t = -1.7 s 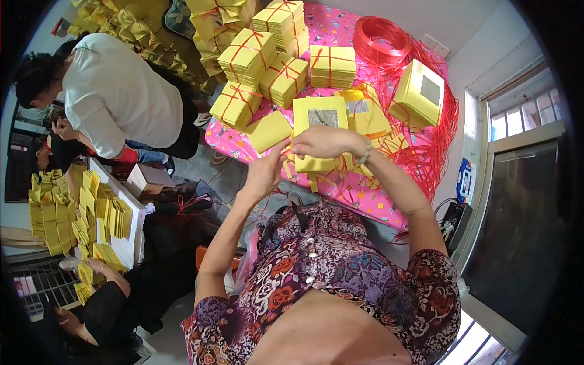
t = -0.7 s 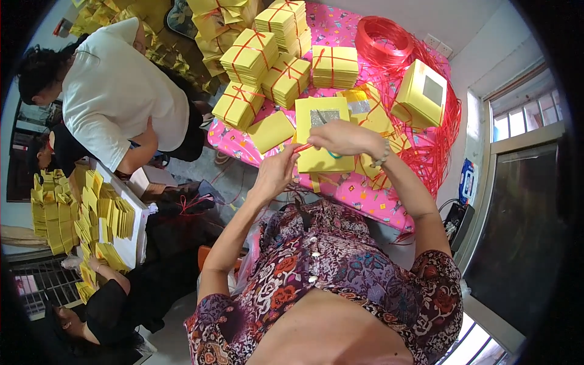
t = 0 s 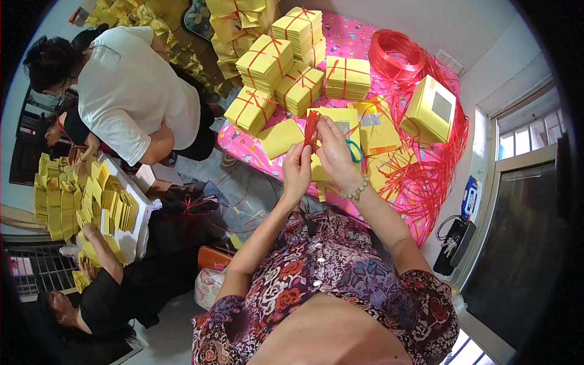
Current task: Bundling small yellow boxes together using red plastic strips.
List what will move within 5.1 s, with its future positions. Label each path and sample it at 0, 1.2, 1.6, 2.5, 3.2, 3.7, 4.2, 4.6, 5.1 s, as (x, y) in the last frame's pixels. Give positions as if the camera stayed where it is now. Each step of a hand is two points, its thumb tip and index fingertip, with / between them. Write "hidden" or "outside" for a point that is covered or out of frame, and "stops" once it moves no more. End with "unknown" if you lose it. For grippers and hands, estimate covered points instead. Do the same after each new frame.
bunch of red plastic strips: (311, 130) (290, 175) (296, 173) (295, 160) (308, 153) (297, 132) (293, 128) (249, 142) (268, 187)
left hand: (309, 147)/(314, 142) (230, 174)/(220, 165) (275, 178)/(272, 177) (252, 177)/(253, 169) (320, 160)/(305, 134) (297, 145)/(303, 148) (302, 143)/(301, 132) (230, 128)/(244, 133) (205, 187)/(203, 188)
right hand: (321, 119)/(313, 117) (315, 159)/(324, 166) (315, 164)/(326, 173) (339, 151)/(344, 155) (310, 158)/(315, 154) (321, 122)/(322, 120) (300, 125)/(292, 127) (280, 155)/(271, 161) (339, 150)/(350, 159)

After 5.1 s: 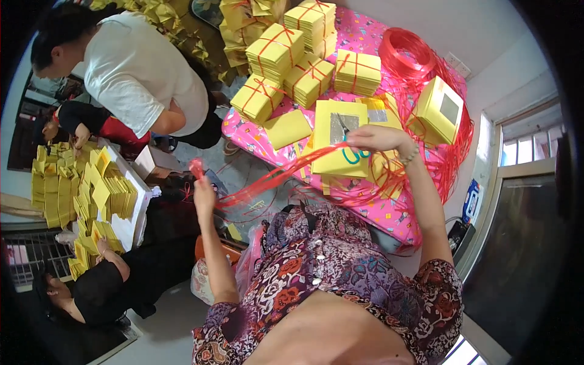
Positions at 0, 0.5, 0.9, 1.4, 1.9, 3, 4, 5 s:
bunch of red plastic strips: (276, 175) (307, 158) (312, 153) (309, 151) (317, 153) (327, 124) (286, 154) (303, 148)
left hand: (210, 172)/(207, 173) (279, 163)/(279, 161) (286, 156)/(279, 132) (251, 170)/(253, 166) (326, 162)/(319, 127) (329, 140)/(331, 143) (220, 122)/(224, 128) (238, 164)/(239, 160)
right hand: (350, 144)/(360, 155) (335, 152)/(342, 162) (335, 147)/(341, 154) (369, 140)/(373, 148) (327, 151)/(333, 148) (333, 112)/(326, 110) (339, 160)/(341, 172) (370, 145)/(377, 155)

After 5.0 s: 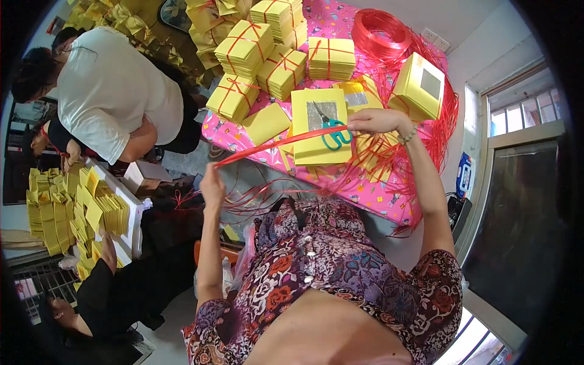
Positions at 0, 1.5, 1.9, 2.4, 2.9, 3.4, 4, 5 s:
bunch of red plastic strips: (278, 143) (299, 134) (286, 118) (287, 111) (250, 136) (269, 169) (288, 166) (290, 146)
left hand: (217, 170)/(218, 165) (293, 143)/(294, 130) (280, 134)/(283, 133) (291, 129)/(296, 130) (226, 118)/(236, 119) (183, 183)/(189, 185) (284, 168)/(278, 162) (248, 169)/(249, 164)
right hand: (347, 129)/(356, 138) (310, 131)/(317, 132) (319, 109)/(317, 112) (297, 109)/(287, 107) (275, 140)/(263, 131) (344, 135)/(354, 147) (301, 160)/(310, 166) (334, 137)/(342, 141)

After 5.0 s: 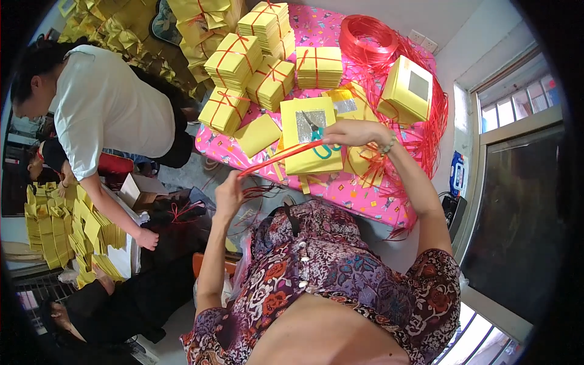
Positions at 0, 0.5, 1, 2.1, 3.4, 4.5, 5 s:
bunch of red plastic strips: (280, 156) (287, 158) (291, 158) (264, 129) (269, 156) (270, 160) (295, 157)
left hand: (240, 180)/(241, 176) (271, 166)/(264, 147) (282, 169)/(279, 162) (264, 133)/(274, 137) (222, 175)/(224, 176) (207, 187)/(205, 182) (304, 164)/(296, 137)
right hand: (323, 144)/(331, 149) (302, 149)/(311, 147) (308, 152)/(317, 151) (280, 134)/(267, 128) (321, 148)/(331, 156) (336, 146)/(342, 146) (301, 160)/(308, 156)

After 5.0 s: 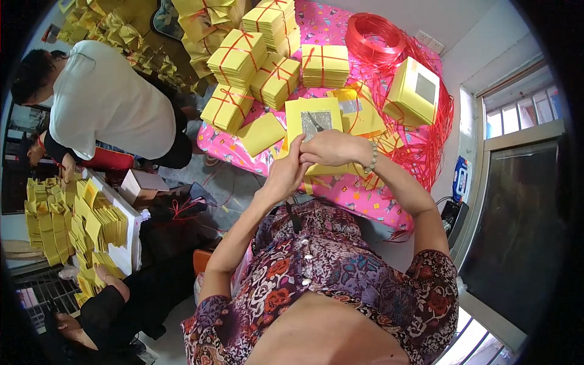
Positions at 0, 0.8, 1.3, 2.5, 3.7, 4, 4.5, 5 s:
bunch of red plastic strips: (300, 157) (298, 122) (289, 121) (291, 166) (288, 164) (310, 156) (319, 144) (301, 129)
left hand: (310, 164)/(302, 137) (292, 144)/(298, 144) (292, 140)/(298, 136) (280, 154)/(282, 167) (239, 175)/(236, 183) (294, 162)/(287, 140) (304, 161)/(302, 158) (301, 150)/(306, 149)
right hand: (307, 161)/(314, 157) (319, 107)/(311, 107) (307, 108)/(294, 106) (287, 163)/(298, 166) (345, 146)/(352, 150) (319, 152)/(324, 149) (342, 137)/(347, 138) (308, 126)/(298, 121)

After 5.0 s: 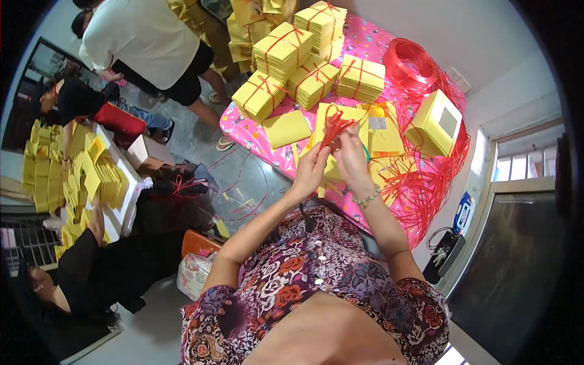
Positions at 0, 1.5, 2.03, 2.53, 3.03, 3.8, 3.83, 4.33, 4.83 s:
bunch of red plastic strips: (332, 130) (327, 167) (295, 150) (320, 164) (307, 157) (324, 156) (327, 156) (339, 149) (329, 118)
left hand: (328, 150)/(331, 151) (317, 157)/(316, 156) (226, 149)/(221, 158) (321, 164)/(318, 149) (268, 164)/(268, 149) (315, 168)/(309, 155) (322, 168)/(317, 152) (317, 161)/(319, 156) (320, 140)/(326, 142)
right hand: (339, 129)/(332, 122) (319, 161)/(327, 167) (361, 146)/(368, 156) (329, 160)/(335, 167) (345, 156)/(350, 159) (344, 155)/(351, 153) (341, 156)/(348, 154) (358, 150)/(361, 147) (357, 116)/(346, 112)

